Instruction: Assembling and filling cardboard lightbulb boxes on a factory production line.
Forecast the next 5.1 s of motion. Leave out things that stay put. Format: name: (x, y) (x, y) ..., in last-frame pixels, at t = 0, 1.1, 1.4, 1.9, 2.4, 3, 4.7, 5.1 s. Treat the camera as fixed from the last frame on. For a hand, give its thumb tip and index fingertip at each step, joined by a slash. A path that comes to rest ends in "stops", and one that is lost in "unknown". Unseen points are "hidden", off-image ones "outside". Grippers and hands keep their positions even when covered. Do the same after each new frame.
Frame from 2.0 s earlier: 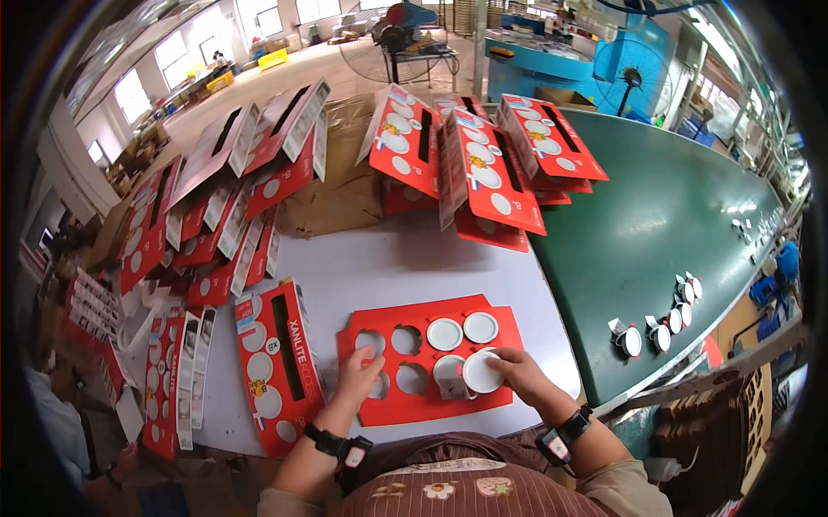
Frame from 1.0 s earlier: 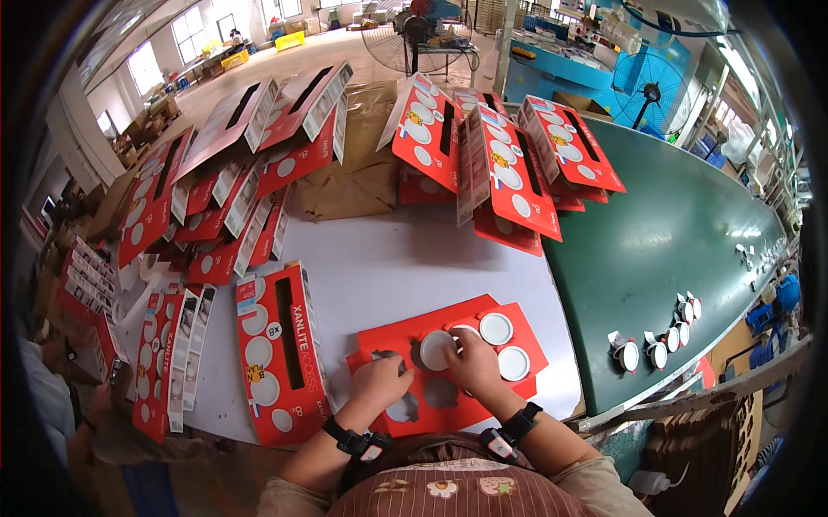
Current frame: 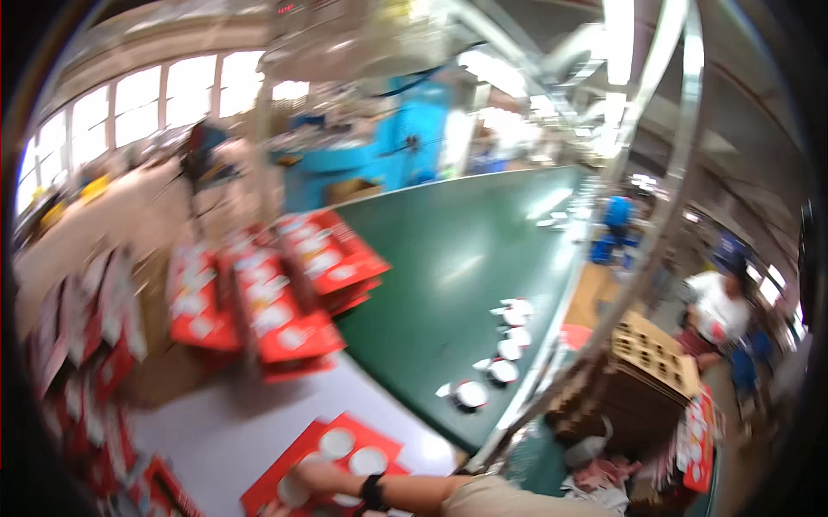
red cardboard insert tray: (323, 476) (329, 490) (329, 488) (330, 489) (329, 488) (319, 458) stops
nested red lightbulb box sleeves: (276, 304) (276, 304) (276, 304) (276, 304) (276, 304) (277, 299) (200, 300) (144, 245)
left hand: (286, 502)/(287, 495) (294, 506)/(296, 503) (299, 503)/(298, 505) (296, 502)/(295, 505) (285, 508)/(276, 501) (235, 485)/(236, 476) (229, 507)/(222, 488) outside
right hand: (301, 479)/(297, 474) (322, 497)/(299, 473) (323, 496)/(297, 471) (336, 501)/(318, 489) (345, 423)/(340, 422) (330, 348)/(323, 349) (280, 345)/(267, 341) (187, 279)/(183, 279)

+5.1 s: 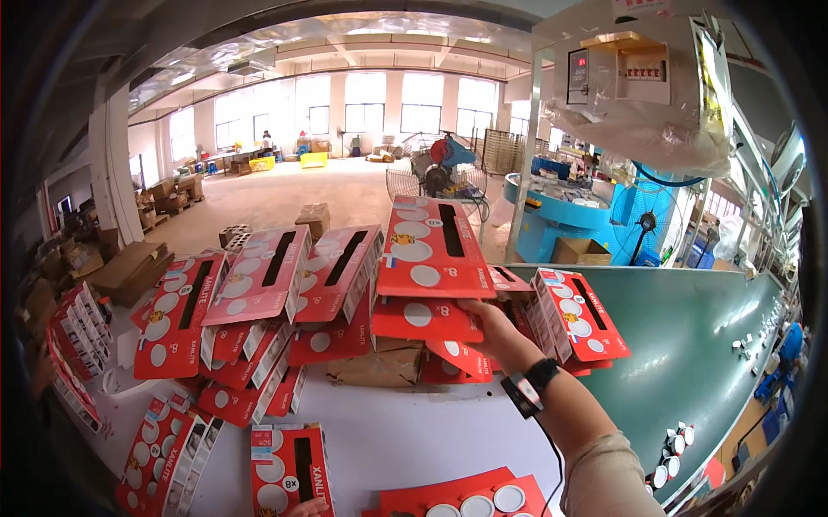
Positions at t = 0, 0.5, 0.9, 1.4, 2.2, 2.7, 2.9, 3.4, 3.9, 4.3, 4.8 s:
red cardboard insert tray: (455, 500) (455, 500) (455, 500) (455, 500) (455, 500) (455, 500) (455, 500) (455, 500) (455, 500) (455, 500) outside
nested red lightbulb box sleeves: (433, 253) (447, 317) stops
red lightbulb box sleeve: (507, 279) (507, 279) (507, 279) (504, 279) (466, 326) (508, 349) (505, 325) (518, 329) (517, 318) (519, 307) (518, 308)
left hand: (316, 513)/(325, 501) (317, 508)/(321, 499) (313, 514)/(311, 505) (327, 508)/(327, 503) (347, 513)/(349, 502) outside/(346, 508) outside/(341, 511) outside/(342, 511) outside/(336, 509) outside/(345, 513) outside/(350, 513)
right hand: (463, 301)/(453, 297) (493, 306)/(485, 302) (509, 295)/(510, 291) (496, 294)/(499, 289) (505, 365)/(503, 355) (538, 367)/(525, 366) (539, 342)/(526, 344) (484, 410)/(489, 368) (491, 377)/(480, 355) (504, 379)/(497, 349) (564, 461)/(566, 442)

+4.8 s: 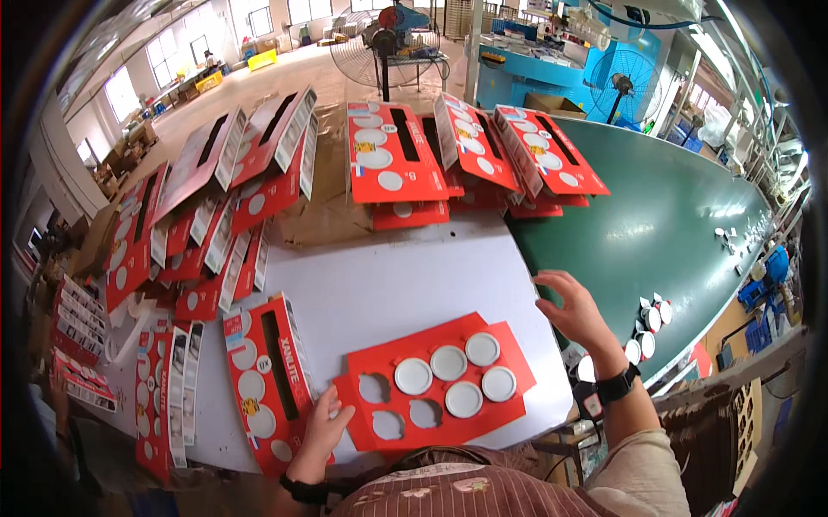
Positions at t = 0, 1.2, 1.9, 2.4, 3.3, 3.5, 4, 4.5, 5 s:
red cardboard insert tray: (437, 385) (442, 379) (447, 382) (442, 383) (469, 359) (471, 361) (442, 380) (453, 384) (440, 386)
round white spotlight: (413, 376) (426, 365) (431, 368) (424, 375) (463, 361) (468, 363) (428, 375) stops
round white spotlight: (586, 370) (583, 364) (448, 409) (439, 408) hidden hidden (440, 412) (445, 407) (429, 409)
left hand: (350, 408)/(332, 388) (353, 395)/(339, 375) (423, 421)/(424, 411) (413, 424)/(414, 412) (406, 416)/(396, 413) (408, 415)/(403, 414) (417, 419)/(426, 421) (430, 419)/(426, 417) (349, 397)/(341, 377)
right hand: (540, 305)/(540, 283) (587, 363)/(590, 366) (457, 405)/(463, 389) (452, 407)/(444, 395) (433, 399)/(432, 390) (437, 404)/(434, 390) (452, 418)/(448, 398) (464, 423)/(455, 399) (609, 380)/(624, 378)

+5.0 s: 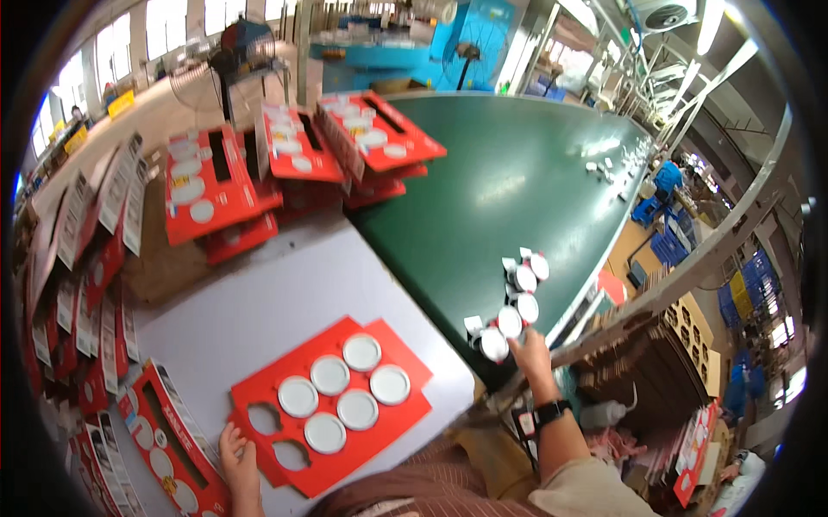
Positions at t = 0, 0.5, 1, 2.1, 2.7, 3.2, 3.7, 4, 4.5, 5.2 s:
round white spotlight: (298, 396) (300, 394) (309, 396) hidden (313, 387) (311, 394) (316, 395) stops
round white spotlight: (325, 433) (329, 428) (343, 428) (351, 432) (346, 440) hidden hidden hidden hidden (357, 439)
round white spotlight: (493, 344) (479, 346) (437, 344) (272, 424) (278, 420) (278, 420) (280, 422) (281, 420) (284, 414) (288, 417)
left hand: (249, 444)/(234, 426) (254, 420)/(248, 407) (263, 424)/(258, 408) (257, 421)/(258, 405) (259, 424)/(258, 401) (259, 424)/(270, 413) (261, 430)/(253, 408) (263, 431)/(251, 408) (266, 416)/(279, 412) (272, 421)/(281, 417)
right hand: (509, 341)/(525, 333) (479, 347)/(492, 348) (454, 336)/(455, 323) (283, 414)/(276, 391) (293, 408)/(284, 394) (295, 416)/(284, 398) (311, 431)/(287, 406) (308, 433)/(284, 404) (305, 424)/(295, 391) (309, 432)/(295, 399)

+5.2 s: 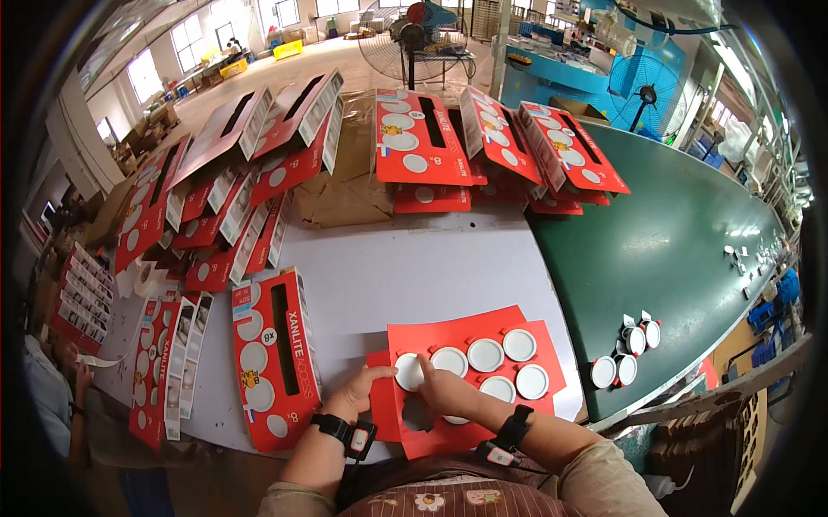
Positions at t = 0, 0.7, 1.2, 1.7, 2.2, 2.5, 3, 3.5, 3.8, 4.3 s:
red cardboard insert tray: (466, 380) (465, 378) (468, 369) (470, 360) stops
round white spotlight: (449, 362) (442, 361) (448, 350) (454, 341) stops
round white spotlight: (455, 416) (448, 402) (451, 390) (459, 381) (468, 376) stops
round white spotlight: (410, 371) (402, 367) (407, 354) (414, 346) stops
round white spotlight: (603, 372) (595, 371) (594, 365) (558, 365) (433, 417) (434, 413) (436, 411) (437, 411) (439, 417) (440, 400)
left hand: (393, 368)/(400, 369) (381, 415)/(385, 402) (386, 402)/(388, 392) (395, 394)/(393, 381) (433, 422)/(432, 396) (427, 412)/(430, 387) (426, 414)/(433, 386) (426, 416)/(434, 393) (433, 418)/(437, 400) (434, 401)/(426, 377)
right hand: (421, 392)/(423, 358) (587, 366)/(595, 365) (590, 366)/(615, 363) (559, 359)/(577, 335) (437, 413)/(435, 374) (448, 392)/(441, 390) (443, 413)/(433, 396) (444, 409)/(434, 404) (449, 408)/(438, 407) (459, 399)/(455, 402)

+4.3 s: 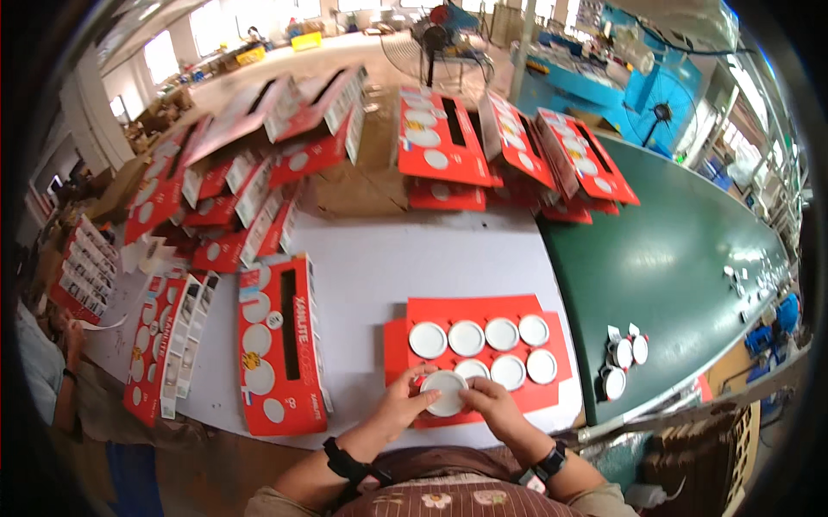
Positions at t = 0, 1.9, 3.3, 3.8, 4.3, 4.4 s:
red cardboard insert tray: (476, 357) (474, 364) (489, 339) (467, 333) (454, 351) (451, 349)
round white spotlight: (466, 337) (468, 346) (449, 339) (436, 338) (429, 365) (428, 364)
round white spotlight: (472, 372) (480, 380) (466, 368) (454, 385) (472, 369) (471, 367)
round white spotlight: (428, 340) (431, 353) hidden (427, 367) (427, 407) (426, 408)
round white spotlight: (444, 393) (442, 396) hidden hidden (471, 410) (470, 409)
left hand: (437, 394)/(431, 370) (419, 400)/(427, 391) (421, 337)/(406, 317) (422, 358)/(422, 348) (422, 370)/(418, 361) (420, 352)/(418, 345)
right hand: (463, 393)/(457, 396) (456, 392)/(467, 393) (515, 362)/(529, 361) (489, 313)/(502, 315) (476, 326)/(473, 320) (472, 325)/(469, 319)

